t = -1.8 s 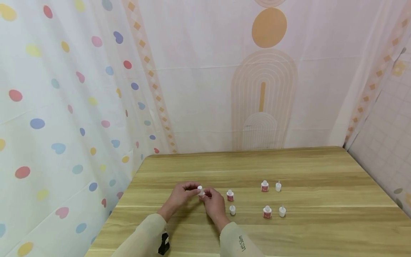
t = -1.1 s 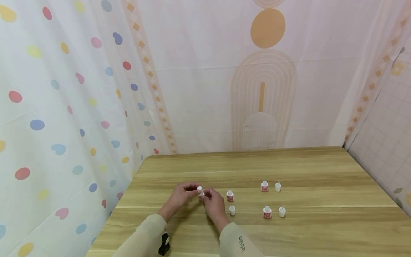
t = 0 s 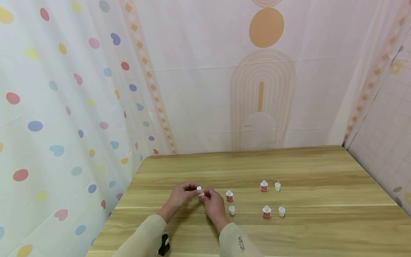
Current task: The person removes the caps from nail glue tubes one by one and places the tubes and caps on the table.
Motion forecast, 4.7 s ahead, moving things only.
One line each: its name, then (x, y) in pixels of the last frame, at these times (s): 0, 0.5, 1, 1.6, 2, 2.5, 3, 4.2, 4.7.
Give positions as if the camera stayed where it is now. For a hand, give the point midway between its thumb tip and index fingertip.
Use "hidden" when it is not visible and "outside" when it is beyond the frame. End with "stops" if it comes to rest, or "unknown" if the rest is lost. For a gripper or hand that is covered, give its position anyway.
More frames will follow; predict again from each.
white nail glue cap with brush: (199, 189) (199, 189) (199, 190) (199, 189) (199, 189) (199, 189) (198, 186) (194, 183) (191, 184)
left hand: (192, 188) (191, 188) (191, 188) (191, 188) (192, 188) (191, 188) (191, 186) (187, 182) (184, 183)

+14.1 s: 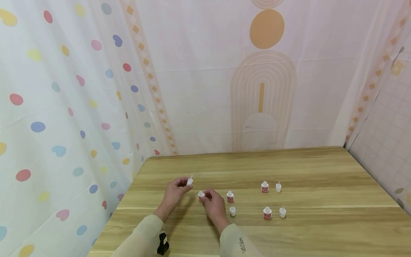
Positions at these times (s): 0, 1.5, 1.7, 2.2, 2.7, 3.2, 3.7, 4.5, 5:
white nail glue cap with brush: (190, 181) (190, 182) (190, 182) (190, 183) (189, 183) (189, 184) (189, 187) (190, 192) (191, 195)
left hand: (183, 182) (183, 183) (183, 183) (183, 183) (183, 183) (183, 185) (183, 188) (183, 193) (185, 197)

